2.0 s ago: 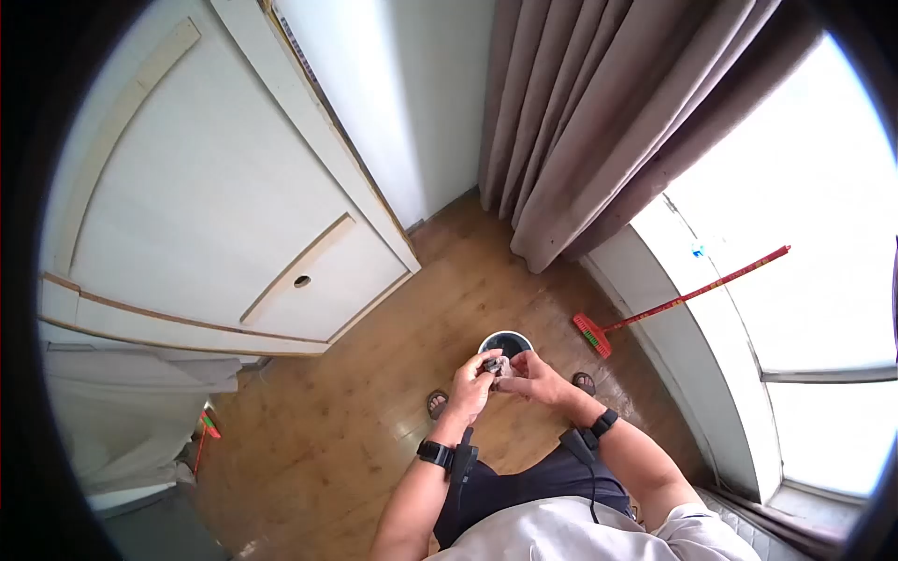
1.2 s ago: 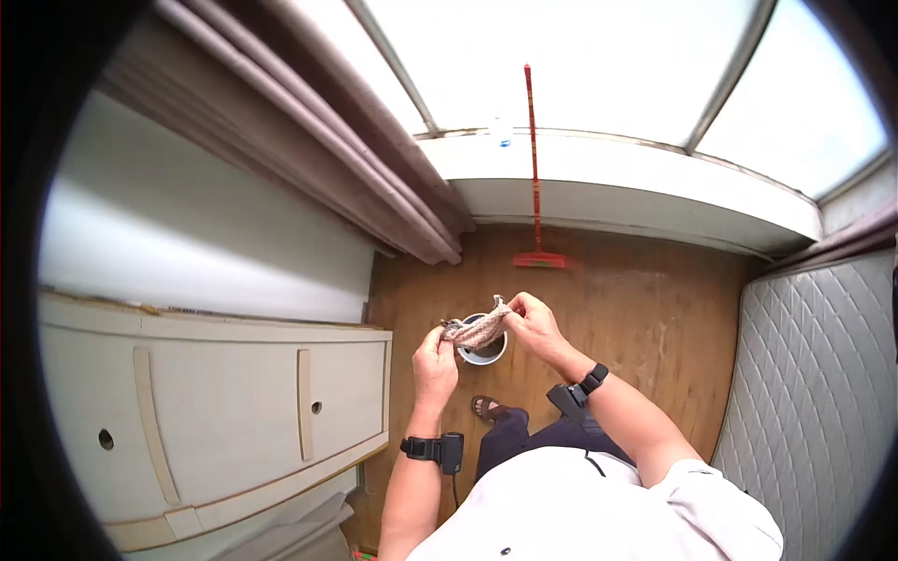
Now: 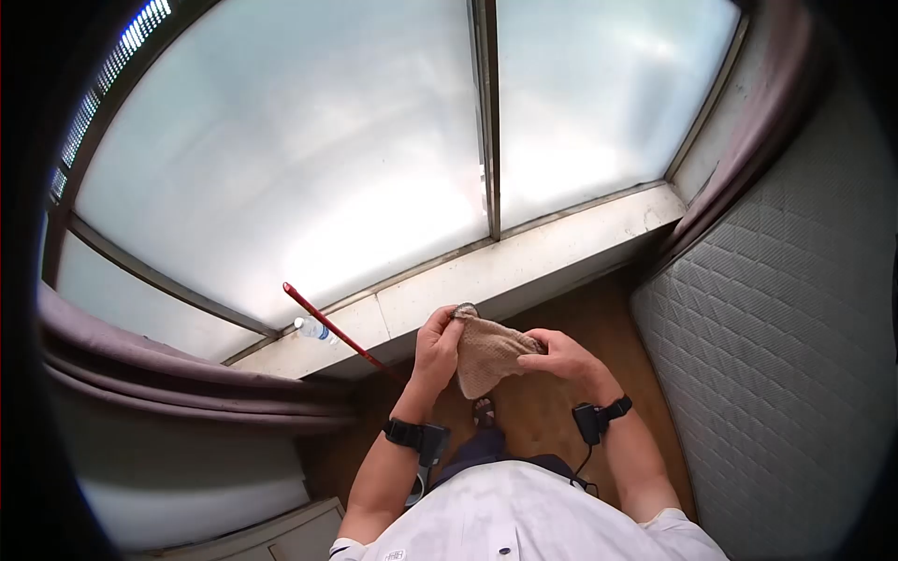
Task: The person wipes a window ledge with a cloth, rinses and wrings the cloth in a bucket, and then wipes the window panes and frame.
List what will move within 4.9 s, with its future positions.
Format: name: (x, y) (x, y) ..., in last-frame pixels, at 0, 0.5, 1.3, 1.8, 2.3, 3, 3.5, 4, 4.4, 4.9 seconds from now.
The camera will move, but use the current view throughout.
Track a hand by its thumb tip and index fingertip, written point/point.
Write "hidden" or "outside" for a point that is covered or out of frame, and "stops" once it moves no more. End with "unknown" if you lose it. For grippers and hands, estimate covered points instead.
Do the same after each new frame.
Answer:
beige knitted cloth: (488, 351) (484, 273) (585, 209) (580, 186) (587, 103) (578, 61) (547, 19) outside outside outside
left hand: (461, 318)/(469, 312) (456, 255)/(464, 250) (568, 211)/(567, 210) (565, 189)/(563, 188) (579, 111)/(561, 93) (578, 84)/(573, 48) (542, 48)/(529, 6) (582, 12)/outside outside outside
right hand: (523, 360)/(517, 345) (532, 269)/(538, 264) (596, 211)/(600, 216) (595, 184)/(597, 189) (607, 110)/(612, 107) (589, 93)/(582, 58) (557, 47)/(547, 12) (586, 27)/outside outside outside

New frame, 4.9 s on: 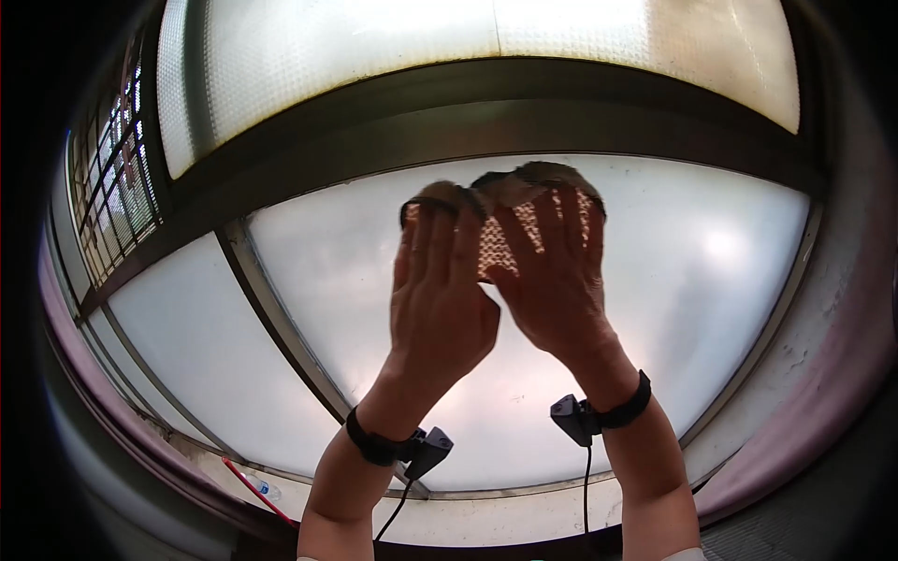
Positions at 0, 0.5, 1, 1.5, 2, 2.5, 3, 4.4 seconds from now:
beige knitted cloth: (502, 217) (659, 313) (450, 254) (373, 340) (425, 401) (384, 368) (447, 372) (441, 254)
left hand: (468, 287)/(467, 204) (633, 357)/(656, 318) (437, 305)/(420, 248) (379, 393)/(344, 350) (425, 440)/(399, 407) (401, 423)/(365, 384) (439, 418)/(419, 380) (433, 312)/(395, 261)
right hand: (490, 267)/(498, 203) (654, 314)/(655, 314) (460, 297)/(454, 241) (389, 366)/(360, 341) (444, 429)/(425, 409) (401, 398)/(373, 374) (464, 401)/(464, 369) (455, 305)/(446, 257)

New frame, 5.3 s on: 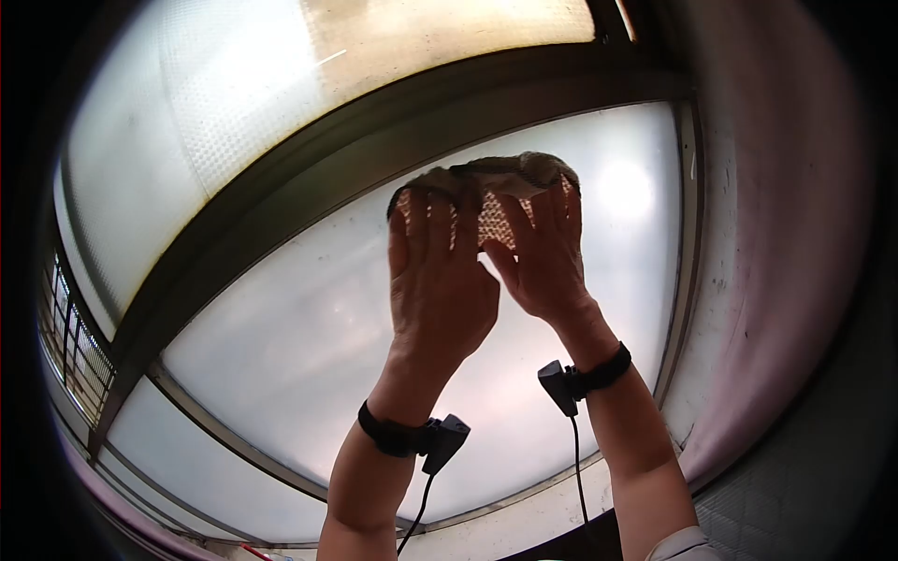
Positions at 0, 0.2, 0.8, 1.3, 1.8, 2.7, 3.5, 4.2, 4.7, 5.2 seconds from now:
beige knitted cloth: (488, 196) (576, 229) (407, 404) (503, 186) (655, 158) (624, 141) (651, 132) (579, 414) (622, 298) (580, 421)
left hand: (472, 259)/(471, 192) (565, 283)/(572, 228) (401, 444)/(378, 409) (473, 270)/(477, 198) (643, 210)/(655, 165) (611, 214)/(615, 161) (641, 191)/(647, 150) (558, 455)/(565, 428) (594, 356)/(599, 316) (548, 463)/(554, 436)
right hand: (487, 242)/(498, 187) (566, 267)/(587, 224) (420, 429)/(404, 403) (495, 225)/(501, 174) (646, 186)/(663, 157) (609, 163)/(628, 129) (637, 153)/(644, 127) (553, 432)/(568, 411) (617, 320)/(615, 299) (562, 444)/(573, 419)

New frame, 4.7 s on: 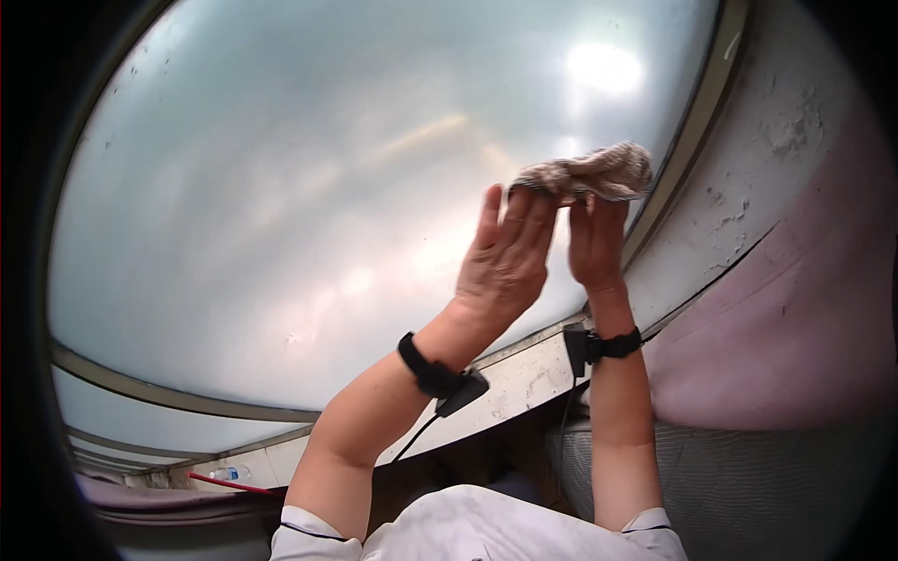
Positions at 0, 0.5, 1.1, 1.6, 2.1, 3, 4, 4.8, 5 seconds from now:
beige knitted cloth: (585, 177) (507, 311) (613, 239) (562, 257) (590, 285) (542, 322) (484, 325) (447, 329) (502, 289)
left hand: (536, 244)/(550, 193) (469, 356)/(477, 325) (552, 284)/(573, 255) (491, 366)/(492, 317) (508, 391)/(511, 356) (471, 420)/(467, 396) unknown
right hand: (572, 202)/(574, 174) (485, 335)/(499, 306) (592, 243)/(598, 230) (521, 277)/(545, 240) (576, 275)/(564, 277) (560, 311)/(542, 308) (479, 311)/(467, 311) (409, 332)/(433, 314) (468, 291)/(486, 275)

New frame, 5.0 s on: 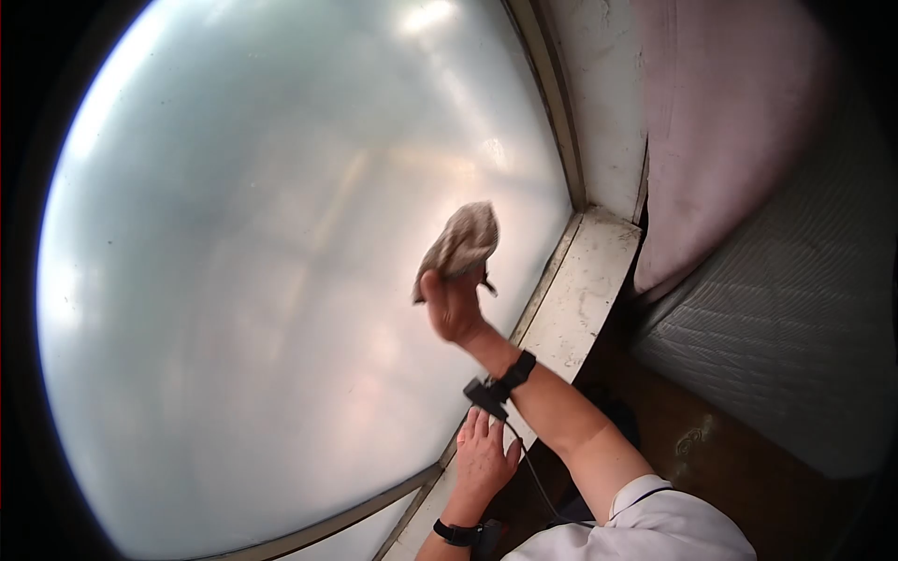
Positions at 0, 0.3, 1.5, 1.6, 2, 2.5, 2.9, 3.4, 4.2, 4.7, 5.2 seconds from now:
beige knitted cloth: (462, 248) (502, 296) (441, 315) (443, 292) (227, 347) (237, 216) (211, 439) (62, 371) (188, 534) (184, 545) (201, 528)
left hand: (517, 442)/(502, 418) (504, 453)/(486, 432) (467, 414)/(441, 381) (470, 404)/(447, 366) (352, 412)/(270, 404) (302, 342)/(232, 280) (299, 482)/(237, 469) (130, 443)/(81, 410) (237, 558)/(204, 552) (242, 548)/(202, 552) (270, 537)/(229, 541)
right hand: (427, 279)/(436, 249) (488, 283)/(481, 287) (443, 335)/(413, 309) (442, 313)/(411, 289) (250, 378)/(202, 358) (263, 212)/(282, 135) (245, 454)/(213, 447) unknown

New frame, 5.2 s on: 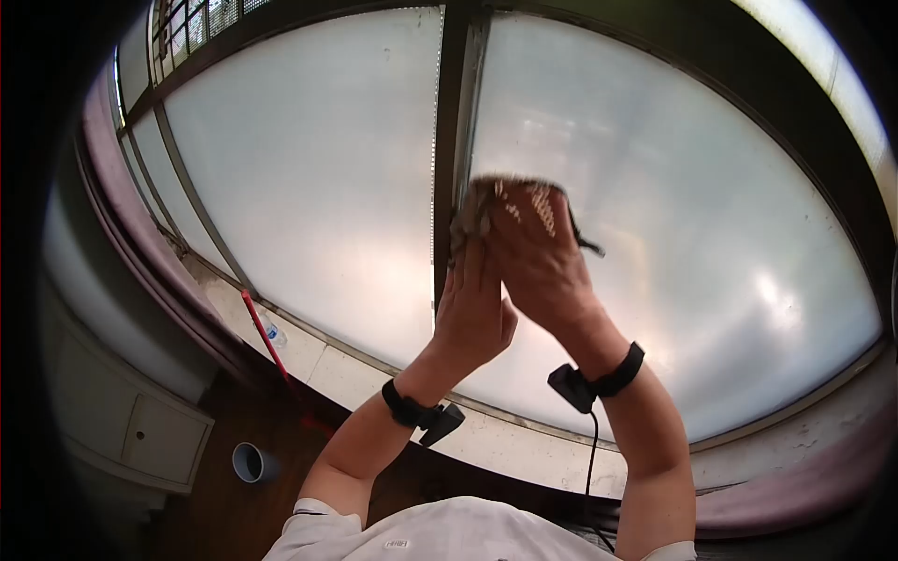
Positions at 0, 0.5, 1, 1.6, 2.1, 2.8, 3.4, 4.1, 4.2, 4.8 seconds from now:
beige knitted cloth: (508, 208) (524, 323) (507, 368) (511, 340) (636, 387) (573, 385) (485, 349) (483, 353) (466, 355) (468, 384)
left hand: (503, 302)/(490, 244) (508, 368)/(507, 328) (504, 403)/(499, 370) (503, 371)/(498, 341) (617, 414)/(636, 392) (567, 415)/(574, 386) (497, 375)/(495, 351) (495, 386)/(492, 357) (482, 387)/(474, 357) (480, 413)/(472, 384)
right hand: (506, 257)/(488, 225) (522, 357)/(519, 330) (519, 399)/(515, 375) (520, 373)/(519, 346) (624, 408)/(642, 385) (567, 416)/(586, 390) (506, 381)/(503, 355) (495, 381)/(499, 359) (478, 380)/(480, 359) (481, 408)/(480, 386)

